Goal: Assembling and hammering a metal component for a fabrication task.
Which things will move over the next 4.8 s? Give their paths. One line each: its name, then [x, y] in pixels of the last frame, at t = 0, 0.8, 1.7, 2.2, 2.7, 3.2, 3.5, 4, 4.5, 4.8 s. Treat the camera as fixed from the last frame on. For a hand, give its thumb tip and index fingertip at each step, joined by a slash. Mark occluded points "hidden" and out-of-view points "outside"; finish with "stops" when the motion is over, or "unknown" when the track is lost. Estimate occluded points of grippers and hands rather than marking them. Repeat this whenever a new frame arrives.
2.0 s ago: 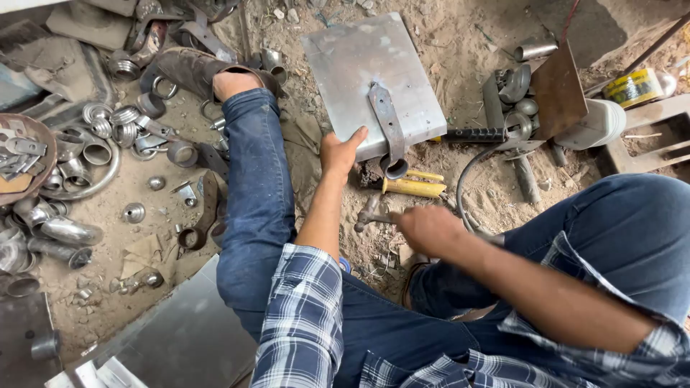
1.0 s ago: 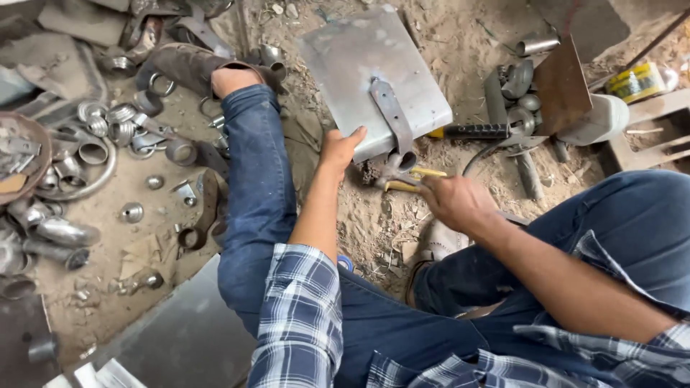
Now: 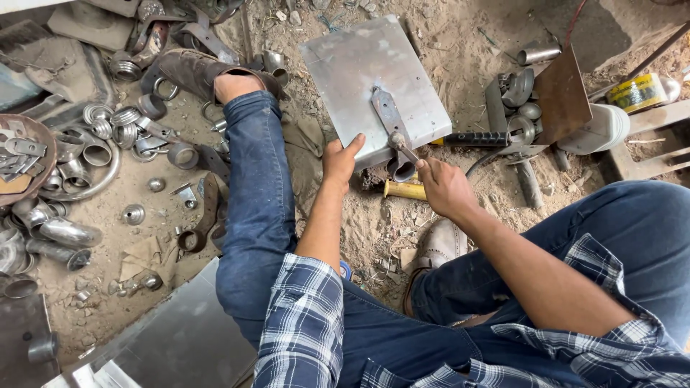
square steel plate with ring bracket: [375, 92] [375, 92] [371, 98] [370, 86] [385, 73] [414, 73] [419, 76] [408, 107] [360, 100] [366, 93]
ball-peen hammer: [414, 158] [424, 155] [435, 144] [445, 150] [451, 154] [453, 163] [451, 166] [444, 158] [448, 129] [437, 143]
left hand: [362, 136]/[361, 135] [380, 158]/[375, 161] [402, 142]/[401, 147] [417, 137]/[408, 146] [425, 140]/[416, 137] [426, 154]/[422, 152] [421, 156]/[418, 154] [411, 146]/[402, 142] [340, 141]/[339, 150] [371, 151]/[367, 154]
right hand: [420, 160]/[429, 178] [428, 158]/[427, 178] [439, 143]/[429, 164] [451, 139]/[439, 164] [461, 142]/[444, 167] [461, 149]/[448, 174] [457, 154]/[447, 180] [449, 147]/[444, 178] [457, 125]/[444, 159] [441, 143]/[432, 170]

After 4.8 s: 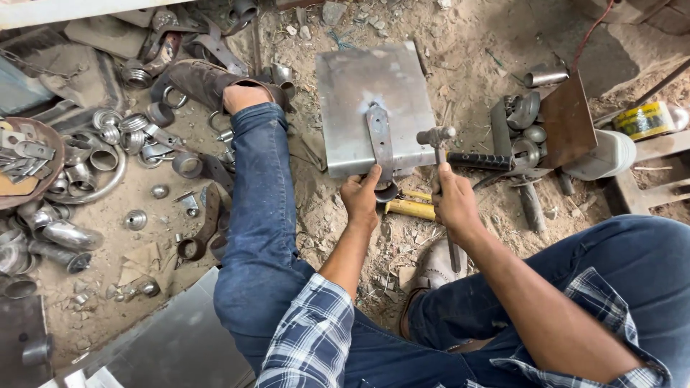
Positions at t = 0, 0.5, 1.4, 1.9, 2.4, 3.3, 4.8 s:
ball-peen hammer: [442, 164] [434, 177] [421, 175] [387, 215] [403, 208] [398, 206] [407, 250]
left hand: [376, 168]/[372, 169] [333, 155]/[328, 159] [346, 154]/[340, 152] [349, 149]/[343, 152] [352, 149]/[343, 152] [351, 147]/[342, 151] [342, 262]/[330, 251]
right hand: [446, 164]/[436, 191] [434, 176]/[432, 204] [424, 176]/[425, 198] [385, 218]/[395, 215] [401, 210]/[417, 215] [404, 212]/[414, 216] [409, 252]/[417, 248]

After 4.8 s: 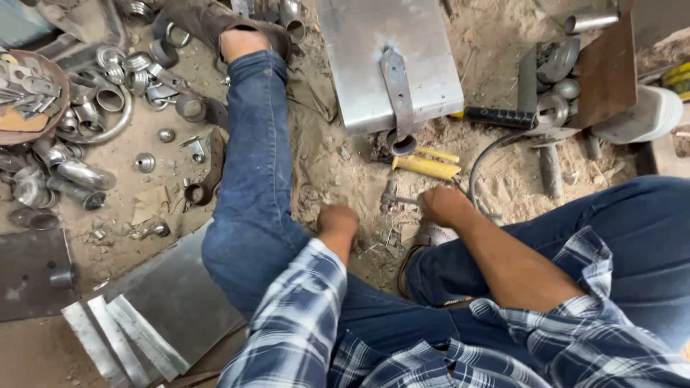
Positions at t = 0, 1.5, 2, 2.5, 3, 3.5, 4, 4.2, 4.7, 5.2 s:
ball-peen hammer: [413, 202] [427, 197] stops
blue tape measure: hidden [380, 174] [388, 139] [427, 138] [445, 133] [503, 91] [552, 78] [533, 81] stops
left hand: [348, 213]/[337, 201] [381, 190]/[378, 171] [393, 155]/[388, 134] [429, 162]/[431, 116] [424, 148]/[422, 144] [406, 122]/[415, 129] [368, 114]/[362, 111] [381, 125]/[377, 124] [403, 144]/[402, 125] [414, 157]/[414, 119]
right hand: [416, 206]/[425, 203] [396, 156]/[383, 162] [401, 130]/[404, 127] [424, 161]/[428, 159] [432, 159]/[424, 123] [479, 109]/[476, 106] [531, 87]/[537, 81] [516, 90]/[522, 87] stops

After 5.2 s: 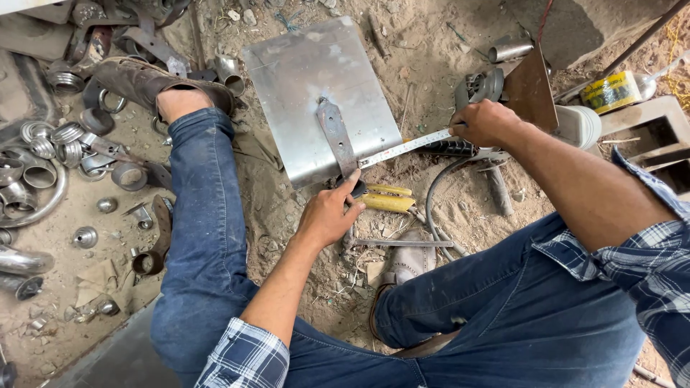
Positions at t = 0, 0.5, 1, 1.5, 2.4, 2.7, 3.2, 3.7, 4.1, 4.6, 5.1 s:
blue tape measure: [461, 127] [462, 126] [462, 127] [463, 124] [253, 194] [232, 201] [252, 198] [275, 203] [267, 203] [275, 195] [277, 194]
left hand: [362, 208]/[357, 171] [363, 210]/[357, 173] [363, 211]/[358, 174] [363, 211]/[358, 174] [263, 185]/[269, 194] [244, 197]/[243, 201] [254, 196]/[254, 199] [283, 199]/[286, 204] [272, 201]/[276, 201] [282, 192]/[287, 195] [285, 192]/[288, 196]
right hand: [451, 132]/[456, 129] [452, 130]/[457, 127] [452, 130]/[456, 125] [451, 131]/[457, 128] [329, 203]/[325, 190] [360, 179]/[358, 172] [357, 180]/[352, 178] [357, 182]/[352, 181] [357, 183]/[352, 181] [359, 189]/[359, 183] [359, 189]/[357, 186]

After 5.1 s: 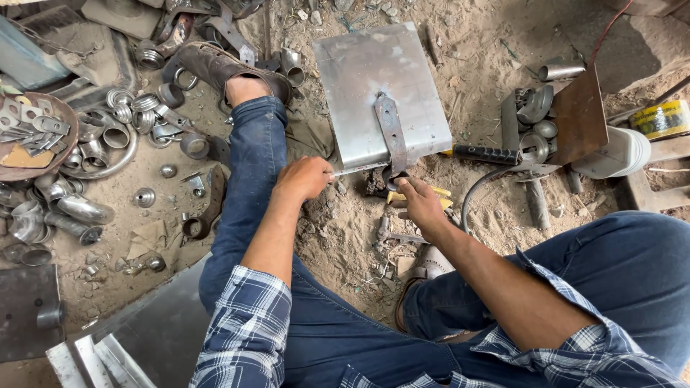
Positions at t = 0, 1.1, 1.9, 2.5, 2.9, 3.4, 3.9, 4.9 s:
square steel plate with ring bracket: [381, 96] [381, 96] [381, 96] [376, 103] [373, 106] [371, 120] [383, 87] [392, 78]
blue tape measure: [325, 177] [317, 162] [332, 268] stops
left hand: [332, 176]/[334, 180] [346, 163]/[316, 112] [350, 179]/[332, 165] [372, 170]/[371, 172] [392, 167]/[392, 172] [375, 150]/[373, 149] [420, 169]/[406, 165] [425, 174]/[413, 168]
right hand: [402, 182]/[399, 180] [394, 198]/[396, 199] [404, 220]/[417, 224] [386, 184]/[398, 171] [388, 190]/[397, 183] [389, 188]/[409, 148] [405, 182]/[428, 143] [439, 168]/[438, 145]

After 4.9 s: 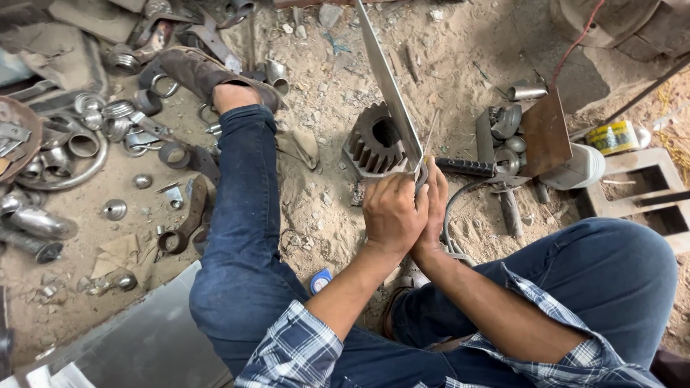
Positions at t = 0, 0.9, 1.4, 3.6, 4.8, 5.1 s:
square steel plate with ring bracket: [394, 95] [416, 89] [404, 147] hidden [487, 128] [494, 130]
ball-peen hammer: [457, 257] [457, 257] [457, 257] [408, 293] outside outside
left hand: [425, 187]/[413, 181] [433, 190]/[425, 188] [404, 170]/[397, 168] unknown
right hand: [435, 182]/[432, 160] [430, 194]/[446, 157] [441, 197]/[457, 159] [407, 288]/[407, 285] [604, 158]/[583, 185] outside/[641, 163]

